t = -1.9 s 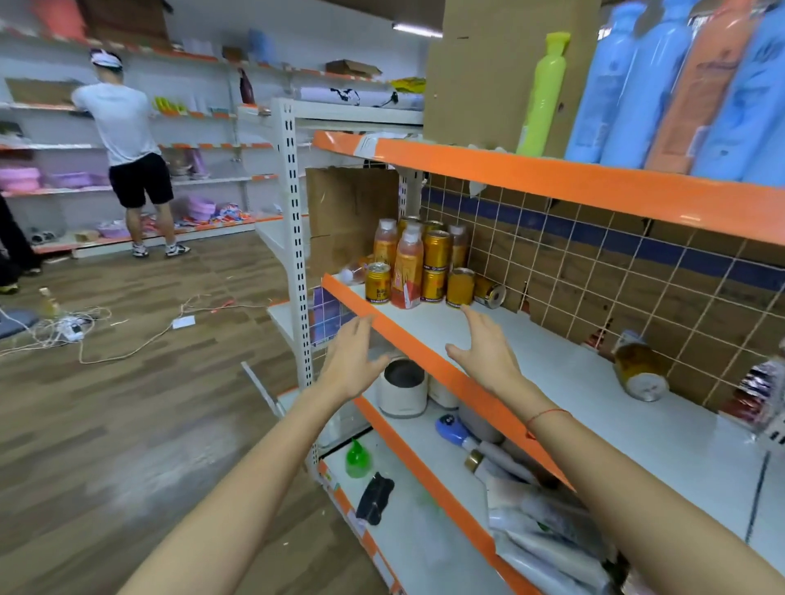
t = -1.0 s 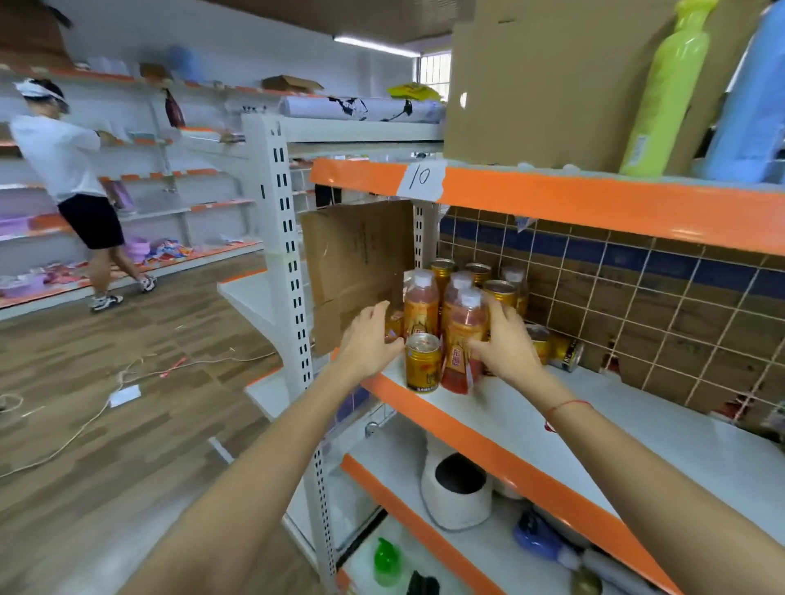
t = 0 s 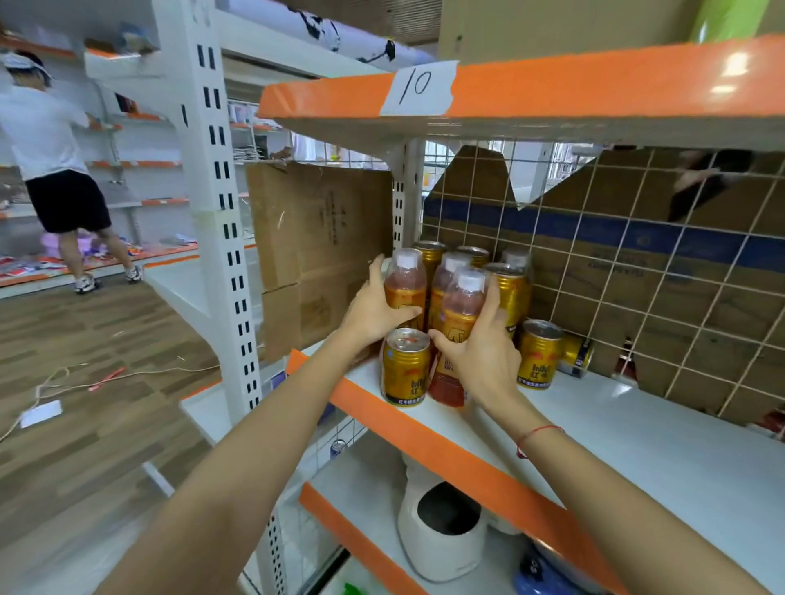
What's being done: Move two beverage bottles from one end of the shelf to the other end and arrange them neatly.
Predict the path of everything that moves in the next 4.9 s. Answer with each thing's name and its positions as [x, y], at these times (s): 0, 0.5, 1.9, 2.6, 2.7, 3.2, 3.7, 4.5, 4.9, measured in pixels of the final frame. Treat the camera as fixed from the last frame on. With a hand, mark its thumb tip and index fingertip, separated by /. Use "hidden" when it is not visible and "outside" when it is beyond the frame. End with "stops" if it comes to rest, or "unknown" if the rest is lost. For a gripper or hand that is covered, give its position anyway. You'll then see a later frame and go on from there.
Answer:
orange drink bottle with white cap: [406, 294] [407, 292] [356, 285] [478, 404] [542, 434] outside hidden hidden hidden
orange drink bottle with white cap: [456, 336] [457, 335] [490, 349] [687, 503] outside hidden hidden hidden hidden
left hand: [419, 308]/[382, 256] [427, 308]/[390, 273] [389, 293]/[326, 246] [521, 443]/[449, 339] [596, 489]/[514, 358] unknown
right hand: [433, 327]/[496, 274] [435, 327]/[496, 280] [459, 352]/[517, 301] [656, 514]/[768, 441] [761, 588]/outside unknown

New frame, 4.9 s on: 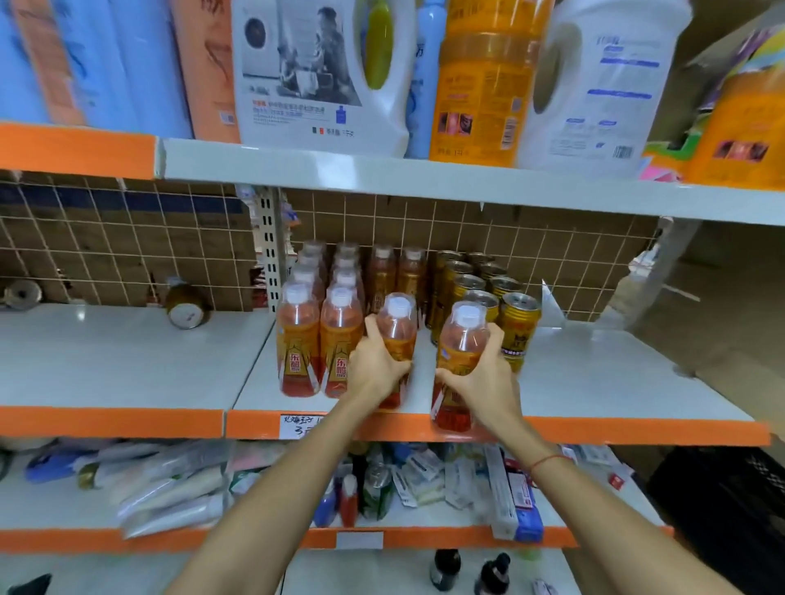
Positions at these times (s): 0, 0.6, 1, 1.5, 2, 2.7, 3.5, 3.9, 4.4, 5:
orange drink bottle with white cap: [396, 347] [392, 355] [389, 351] [390, 350] [388, 352] [385, 339] [386, 315] [383, 307] stops
orange drink bottle with white cap: [460, 364] [447, 355] [437, 354] [438, 358] [432, 360] [422, 338] [422, 318] [415, 307] stops
left hand: [413, 359]/[377, 319] [411, 344]/[411, 282] [395, 348]/[406, 285] [391, 345]/[406, 278] [393, 347]/[403, 281] [391, 334]/[397, 276] [390, 304]/[400, 269] [384, 297]/[395, 257] stops
right hand: [436, 368]/[482, 323] [426, 357]/[471, 319] [414, 359]/[461, 317] [425, 351]/[452, 280] [419, 358]/[418, 294] [432, 340]/[420, 286] [422, 304]/[412, 278] [415, 294]/[408, 269] [418, 292]/[411, 263] [420, 300]/[409, 250]

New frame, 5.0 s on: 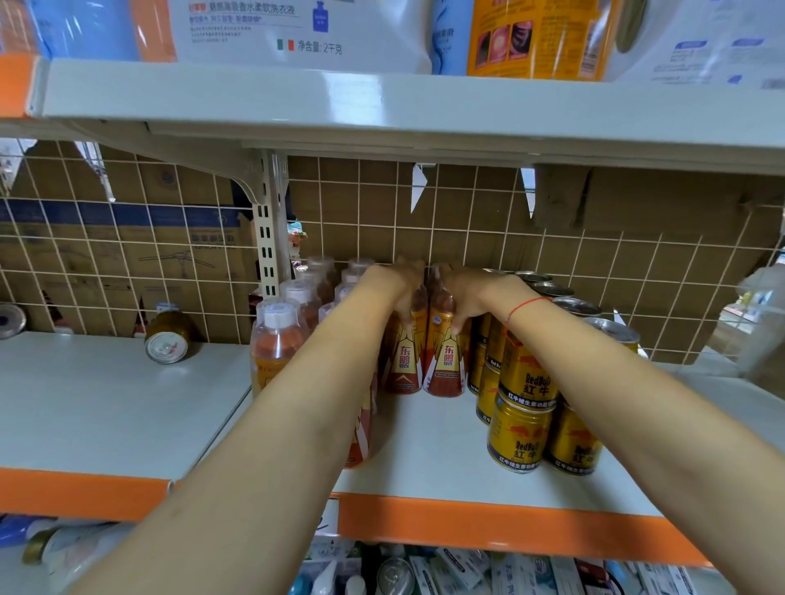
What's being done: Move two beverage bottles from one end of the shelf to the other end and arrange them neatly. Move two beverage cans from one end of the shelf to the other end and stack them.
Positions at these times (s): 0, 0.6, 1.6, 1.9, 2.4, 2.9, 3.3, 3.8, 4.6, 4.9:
left hand: [409, 325]/[422, 271] [409, 318]/[415, 264] [206, 503]/[178, 410] outside outside outside outside outside outside outside
right hand: [453, 329]/[438, 266] [446, 326]/[441, 267] [307, 471]/[316, 381] [23, 531]/[53, 418] outside outside outside outside outside outside

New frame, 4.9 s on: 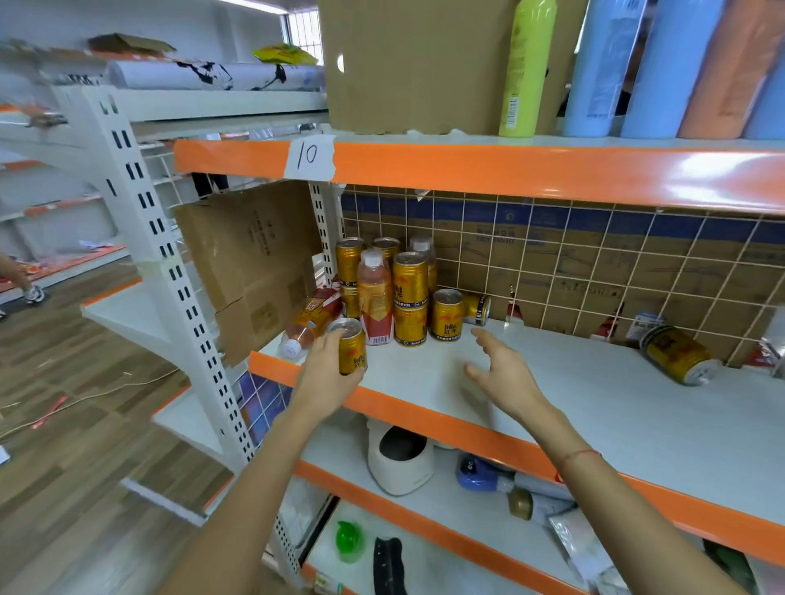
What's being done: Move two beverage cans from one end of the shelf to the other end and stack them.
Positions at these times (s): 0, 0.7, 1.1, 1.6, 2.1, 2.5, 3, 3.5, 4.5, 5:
gold Red Bull can: [350, 346] [351, 348] [352, 348] [383, 349] [399, 357] [400, 358] [402, 359] [434, 345] outside outside
gold Red Bull can: [411, 277] [408, 276] [409, 278] [443, 320] [459, 363] [459, 363] [458, 365] [504, 362] outside outside
left hand: [361, 367]/[346, 326] [363, 354]/[348, 313] [362, 357]/[351, 314] [387, 361]/[388, 319] [401, 373]/[414, 329] [408, 371]/[415, 327] [407, 375]/[411, 322] [436, 364]/[442, 306] outside outside
right hand: [466, 363]/[473, 324] [391, 289]/[412, 259] [392, 279]/[418, 252] [438, 329]/[443, 292] [463, 374]/[458, 333] [446, 379]/[454, 327] [452, 378]/[452, 329] [496, 374]/[504, 324] outside outside

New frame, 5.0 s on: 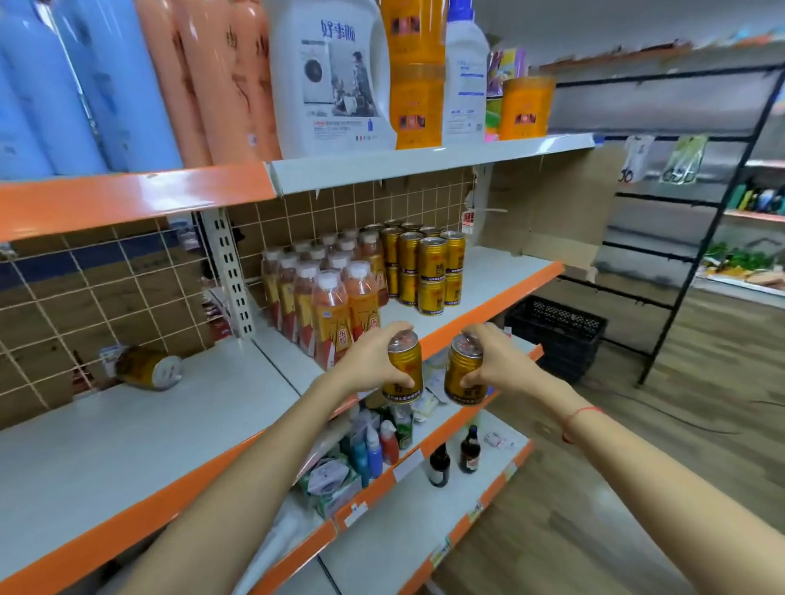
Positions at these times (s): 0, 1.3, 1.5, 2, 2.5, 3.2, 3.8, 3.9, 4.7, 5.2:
gold Red Bull can: [402, 366] [512, 285] [501, 276] [481, 271] [471, 271] [457, 267] [443, 262] [439, 261] [427, 259] [430, 261]
gold Red Bull can: [465, 369] [550, 279] [533, 270] [506, 261] [488, 263] [474, 262] [462, 260] stops
left hand: [417, 382]/[411, 322] [525, 293]/[510, 260] [512, 283]/[496, 253] [490, 277]/[474, 252] [479, 276]/[463, 253] [466, 267]/[450, 252] [447, 257]/[433, 245] [442, 255]/[429, 244] [425, 250]/[416, 246] [428, 249]/[420, 249]
right hand: [457, 383]/[461, 329] [551, 286]/[541, 257] [534, 277]/[523, 249] [509, 267]/[493, 242] [492, 268]/[474, 248] [477, 268]/[460, 247] [466, 265]/[447, 245] stops

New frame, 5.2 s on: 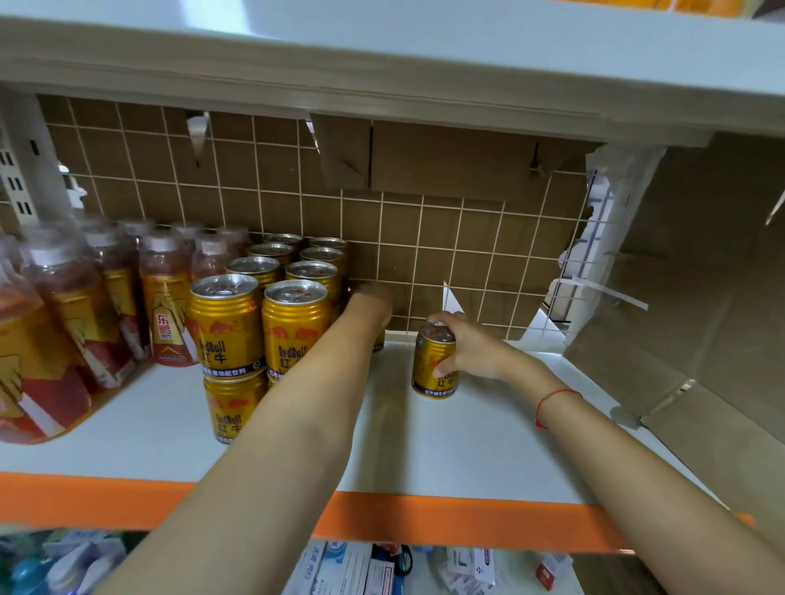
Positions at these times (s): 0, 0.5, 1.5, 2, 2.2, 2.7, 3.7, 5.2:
gold Red Bull can: [379, 336] [368, 319] [365, 317] [366, 319] [367, 318] [365, 317] [365, 315] [306, 341]
gold Red Bull can: [435, 359] [432, 356] [412, 330] [405, 325] [404, 324] [403, 324] [403, 323] [350, 347]
left hand: [377, 312]/[378, 307] [389, 355]/[395, 308] [391, 360]/[375, 318] [379, 362]/[370, 320] [385, 359]/[368, 313] [383, 360]/[367, 315] [390, 367]/[372, 317] outside
right hand: [432, 372]/[425, 320] [431, 368]/[425, 318] [409, 346]/[415, 306] [403, 339]/[413, 303] [401, 341]/[413, 305] [395, 339]/[414, 307] [399, 340]/[419, 309] [45, 580]/[99, 463]

